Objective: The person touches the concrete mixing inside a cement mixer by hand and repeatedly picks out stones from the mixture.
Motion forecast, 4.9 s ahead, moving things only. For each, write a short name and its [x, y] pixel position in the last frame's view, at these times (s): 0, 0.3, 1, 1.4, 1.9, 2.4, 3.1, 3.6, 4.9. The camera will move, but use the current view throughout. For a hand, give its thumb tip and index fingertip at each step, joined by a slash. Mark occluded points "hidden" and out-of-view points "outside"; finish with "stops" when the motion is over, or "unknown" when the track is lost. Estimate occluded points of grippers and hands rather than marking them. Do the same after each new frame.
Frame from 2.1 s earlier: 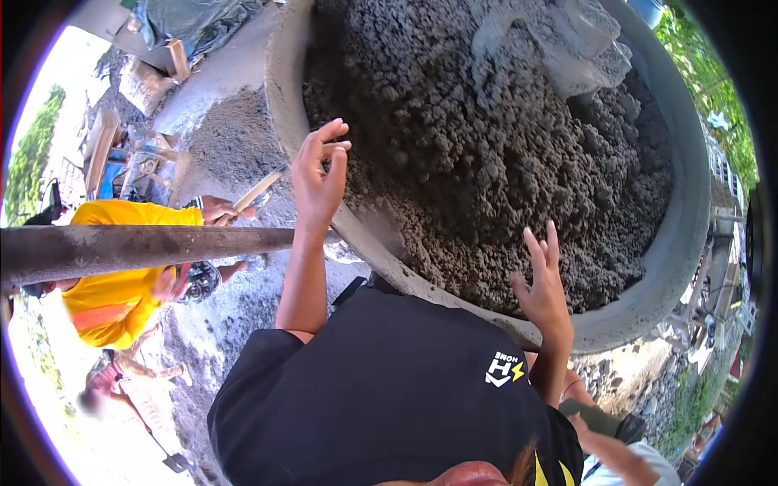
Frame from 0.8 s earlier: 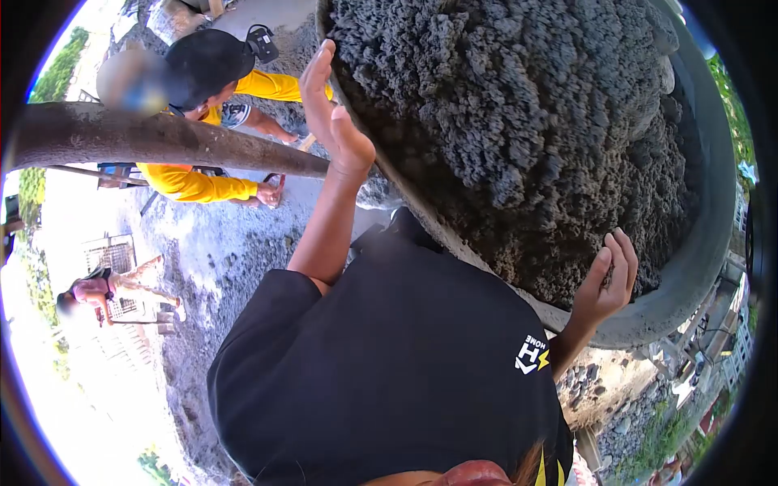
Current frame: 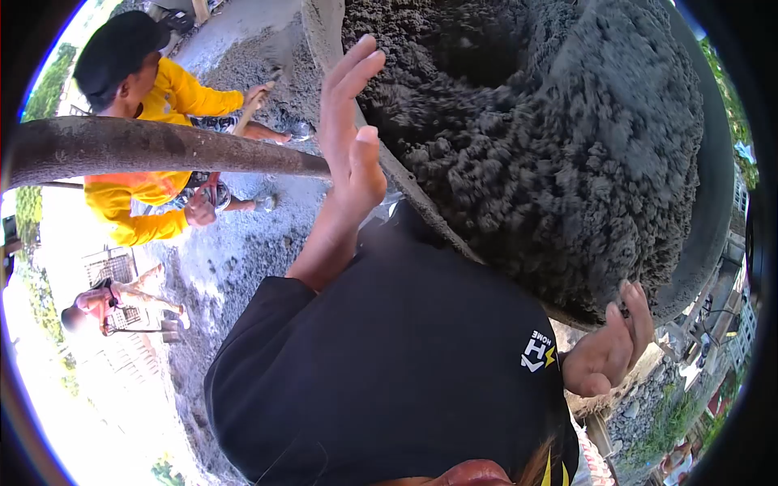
left hand: [366, 128]/[374, 52] [368, 122]/[386, 62] [449, 155]/[458, 125] [447, 156]/[459, 135] [451, 156]/[463, 130] [449, 142]/[450, 103] [448, 135]/[454, 100] [414, 96]/[417, 64] [321, 59]/[333, 53]
right hand: [603, 398]/[615, 308] [598, 390]/[606, 296] [579, 237]/[591, 223] [541, 242]/[551, 231] [540, 246]/[550, 235] [543, 247]/[552, 238] [541, 243]/[549, 233] [552, 216]/[554, 211] [509, 131]/[504, 135]

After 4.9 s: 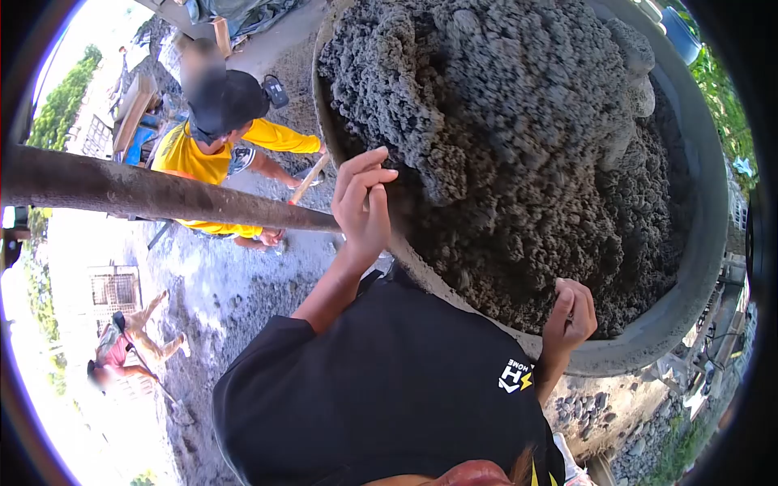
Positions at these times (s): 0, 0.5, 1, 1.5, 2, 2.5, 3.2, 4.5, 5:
cement-coated gray stone: hidden hidden hidden hidden hidden hidden [575, 265] [556, 288] [562, 283]
left hand: [373, 181]/[389, 175] [353, 200]/[365, 195] [362, 200]/[379, 192] [392, 201]/[407, 195] [399, 198]/[413, 190] [406, 204]/[416, 195] [429, 218]/[437, 204] [450, 284]/[452, 280] [494, 278]/[487, 284]
right hand: [569, 287]/[562, 283] [553, 322]/[539, 308] [559, 356]/[552, 324] [522, 273]/[526, 265] [498, 280]/[507, 273] [485, 293]/[494, 279] [580, 272]/[579, 256] [556, 298]/[561, 279] [552, 293]/[560, 275]

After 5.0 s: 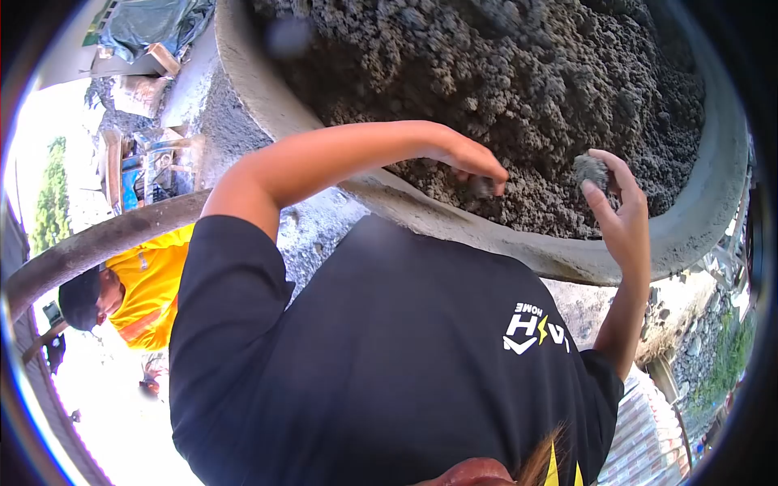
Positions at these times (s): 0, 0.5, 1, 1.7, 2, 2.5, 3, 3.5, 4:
cement-coated gray stone: [591, 173] [526, 238] [541, 205] hidden hidden hidden hidden hidden hidden
small dark cement-coated stone: [481, 186] [473, 213] [450, 280] hidden hidden hidden hidden hidden hidden
left hand: [499, 187]/[495, 198] [475, 222]/[461, 232] [440, 315]/[481, 278] [149, 220]/[175, 169] [186, 201]/[210, 152] [242, 156]/[269, 125] [327, 117]/[341, 85] [335, 122]/[346, 99] [334, 122]/[343, 100]
right hand: [581, 190]/[586, 162] [529, 249]/[524, 227] [572, 198]/[534, 174] unknown

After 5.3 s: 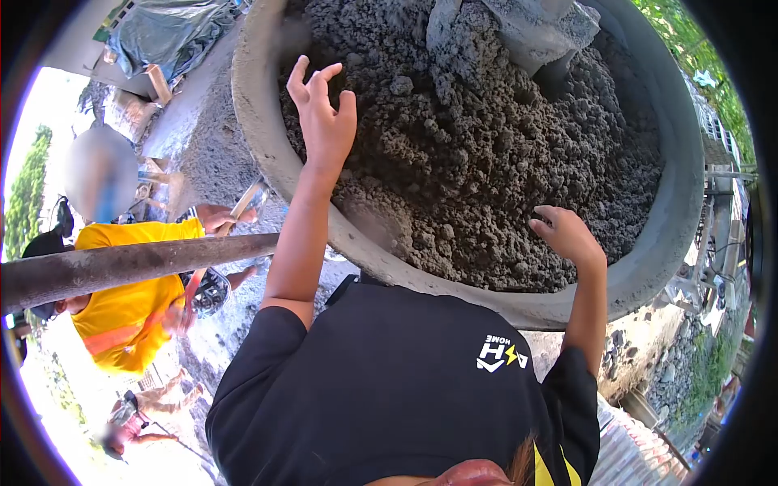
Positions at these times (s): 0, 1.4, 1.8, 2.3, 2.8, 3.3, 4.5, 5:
cement-coated gray stone: hidden [496, 164] [520, 164] [485, 176] [424, 202] [449, 209] stops
left hand: [345, 92]/[341, 67] [277, 163]/[282, 143] [243, 182]/[242, 163] [258, 176]/[258, 162] [301, 171]/[305, 149] [323, 187]/[330, 165] [324, 195]/[333, 184] [322, 193]/[332, 183]
right hand: [534, 223]/[540, 211] [492, 169]/[495, 151] [507, 158]/[521, 146] [471, 175]/[490, 158] [422, 208]/[419, 192] [447, 216]/[444, 200] [450, 213]/[450, 195] [451, 212]/[450, 196]

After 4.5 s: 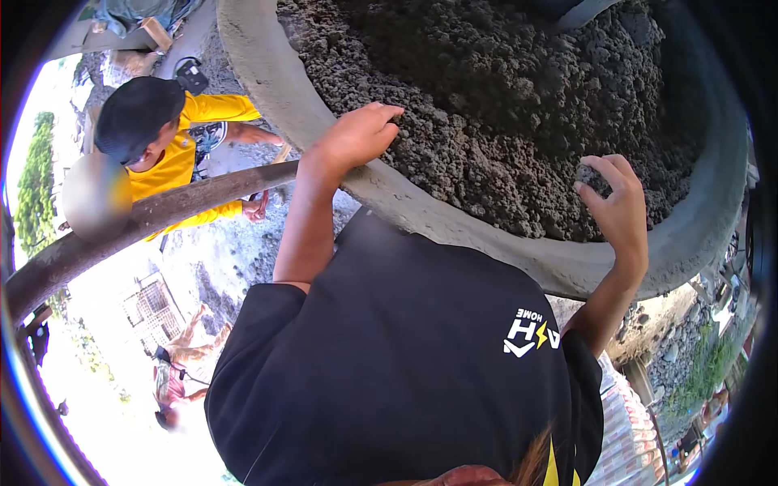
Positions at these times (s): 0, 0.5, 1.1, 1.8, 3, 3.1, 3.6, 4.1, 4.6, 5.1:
cement-coated gray stone: [592, 179] [592, 177] [590, 175] [590, 174] [484, 136] [504, 139] [584, 145] [442, 153] [484, 134] [478, 142]
left hand: [388, 125]/[400, 109] [387, 123]/[398, 108] [387, 120]/[399, 104] [387, 121]/[393, 95] [315, 155]/[310, 97] [322, 169]/[322, 109] [354, 156]/[366, 140] [352, 129]/[379, 108] [347, 117]/[346, 95] [354, 125]/[364, 99]
right hand: [587, 185]/[590, 160] [587, 185]/[588, 161] [586, 182]/[587, 158] [585, 180]/[589, 156] [476, 134]/[482, 109] [493, 135]/[500, 112] [574, 131]/[587, 118] [443, 164]/[433, 140] [478, 128]/[477, 113] [468, 147]/[475, 125]

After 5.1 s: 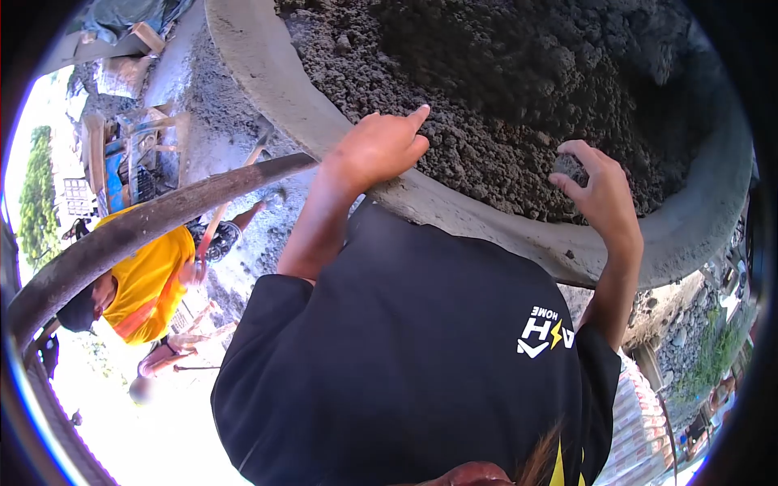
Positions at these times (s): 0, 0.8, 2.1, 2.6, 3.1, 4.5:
cement-coated gray stone: [569, 169] [594, 178] [590, 185] [577, 191] [548, 141] [500, 119]
left hand: [417, 134]/[424, 100] [416, 138]/[422, 117] [380, 113]/[385, 87] [360, 87]/[370, 53] [225, 79]/[226, 53] [302, 91]/[305, 76]
right hand: [559, 174]/[565, 148] [594, 186]/[593, 172] [583, 194]/[583, 185] [563, 195]/[572, 168] [529, 137]/[544, 96] [484, 111]/[495, 95]

